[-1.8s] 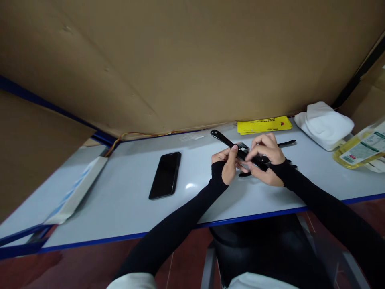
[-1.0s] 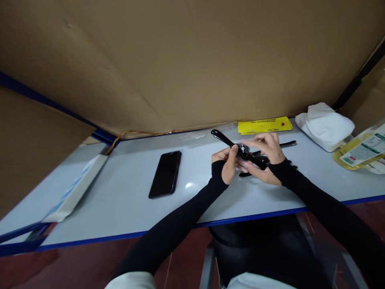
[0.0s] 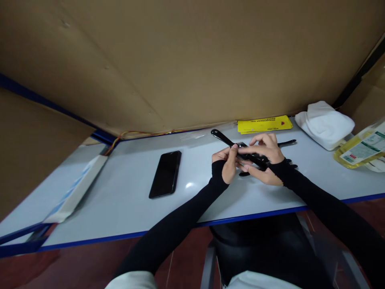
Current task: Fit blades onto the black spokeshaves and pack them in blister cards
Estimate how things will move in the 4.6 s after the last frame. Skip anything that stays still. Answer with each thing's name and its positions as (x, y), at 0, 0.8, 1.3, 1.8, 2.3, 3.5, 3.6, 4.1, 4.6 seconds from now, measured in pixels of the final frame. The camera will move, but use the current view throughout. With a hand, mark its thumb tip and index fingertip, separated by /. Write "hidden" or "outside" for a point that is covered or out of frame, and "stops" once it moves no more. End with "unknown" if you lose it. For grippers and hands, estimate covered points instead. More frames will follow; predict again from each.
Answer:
black spokeshave-like piece with two glossy arms: (242, 151) (243, 151) (243, 151) (245, 154) (247, 162) (242, 165) (242, 165) (246, 163) (246, 164)
left hand: (243, 141)/(244, 153) (244, 142)/(244, 153) (243, 142)/(243, 154) (248, 144)/(246, 155) (252, 150)/(247, 160) (247, 152)/(247, 161) stops
right hand: (250, 164)/(241, 152) (252, 161)/(251, 155) (249, 163)/(245, 153) (251, 153)/(244, 155) (248, 156)/(244, 157) (248, 162)/(245, 154) (247, 162)/(246, 158) (250, 160)/(247, 155) (247, 161)/(245, 158)

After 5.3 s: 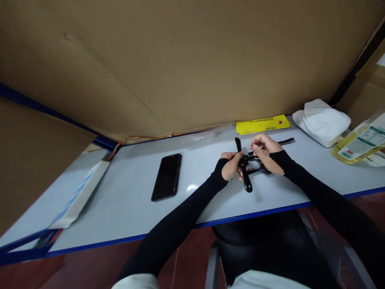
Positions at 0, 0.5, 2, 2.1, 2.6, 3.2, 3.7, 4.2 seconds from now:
black spokeshave-like piece with two glossy arms: (243, 162) (248, 159) (219, 154) stops
black spokeshave-like piece with two glossy arms: (257, 159) (257, 159) (257, 159) (257, 159) (257, 159) (259, 157) (258, 153) (249, 148)
small dark glossy cover piece: (251, 153) (254, 147) (257, 135) (254, 140) (253, 144) (254, 145) (254, 145) hidden
left hand: (248, 150)/(246, 160) (251, 150)/(250, 155) (224, 149)/(223, 156) (224, 150)/(223, 156) (224, 151)/(221, 152) (223, 151)/(219, 153) (255, 166)/(254, 150) (257, 156)/(254, 149)
right hand: (251, 147)/(250, 147) (246, 151)/(250, 153) (260, 136)/(261, 136) (258, 139)/(257, 139) (258, 142)/(252, 142) (267, 156)/(262, 151) (263, 154)/(258, 156) (246, 152)/(251, 148)

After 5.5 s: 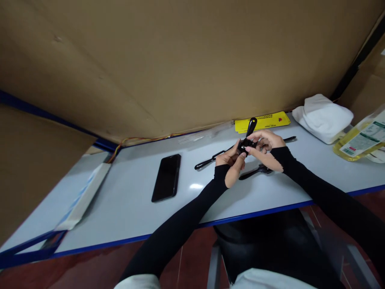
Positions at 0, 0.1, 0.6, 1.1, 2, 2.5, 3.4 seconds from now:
right hand: (249, 150)/(247, 143) (248, 152)/(245, 151) (251, 155)/(244, 156) (251, 156)/(246, 158) (255, 157)/(249, 155) (254, 157)/(250, 158) (252, 156)/(249, 158)

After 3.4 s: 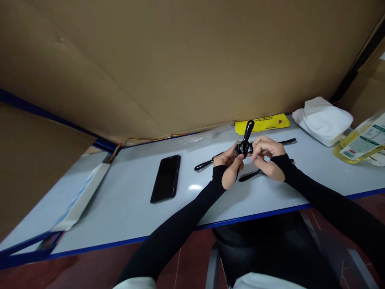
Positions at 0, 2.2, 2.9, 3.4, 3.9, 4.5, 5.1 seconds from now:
black spokeshave-like piece with two glossy arms: (244, 148) (220, 145) stops
black spokeshave-like piece with two glossy arms: (283, 143) (283, 143) (283, 143) (272, 149) (263, 148) (246, 147) (242, 147)
left hand: (248, 153)/(246, 140) (216, 149)/(217, 147) (215, 150)/(216, 148) (231, 148)/(231, 144) (240, 149)/(227, 130) (240, 147)/(244, 151) (241, 148)/(242, 140)
right hand: (253, 156)/(250, 159) (244, 146)/(243, 146) (250, 143)/(249, 141) (271, 154)/(271, 149) unknown

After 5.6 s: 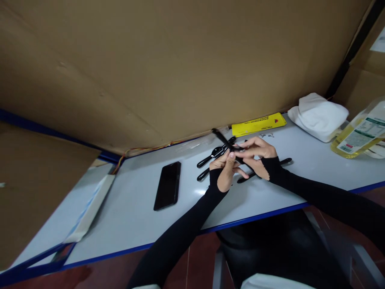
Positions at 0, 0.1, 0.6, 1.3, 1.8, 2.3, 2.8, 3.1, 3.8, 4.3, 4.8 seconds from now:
left hand: (237, 152)/(241, 151) (236, 152)/(243, 155) (232, 149)/(236, 145) (230, 148)/(235, 144) (231, 148)/(235, 144) (229, 148)/(234, 144) (230, 149)/(235, 147) stops
right hand: (240, 153)/(236, 154) (241, 153)/(236, 157) (241, 158)/(235, 157) (242, 157)/(243, 155) (240, 159)/(246, 159) (238, 162)/(240, 156) (238, 162)/(240, 153) (240, 160)/(238, 149) (238, 164)/(241, 157) (240, 164)/(243, 156) (237, 163)/(236, 152)

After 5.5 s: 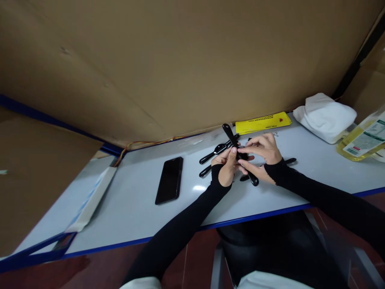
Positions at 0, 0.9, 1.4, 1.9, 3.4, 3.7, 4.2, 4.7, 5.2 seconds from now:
black spokeshave-like piece with two glossy arms: (241, 153) (240, 155) (239, 154) (241, 156) (240, 161) stops
left hand: (238, 147)/(242, 146) (238, 148)/(243, 147) (237, 147)/(241, 146) (240, 148)/(243, 147) (244, 150)/(245, 154) (245, 150)/(246, 154) (242, 149)/(244, 151) stops
right hand: (242, 159)/(243, 155) (245, 162)/(243, 156) (243, 162)/(241, 153) (246, 155)/(240, 156) (246, 158)/(244, 157) (244, 160)/(244, 155) (250, 160)/(246, 162) (246, 159)/(242, 150) (245, 156)/(242, 154)

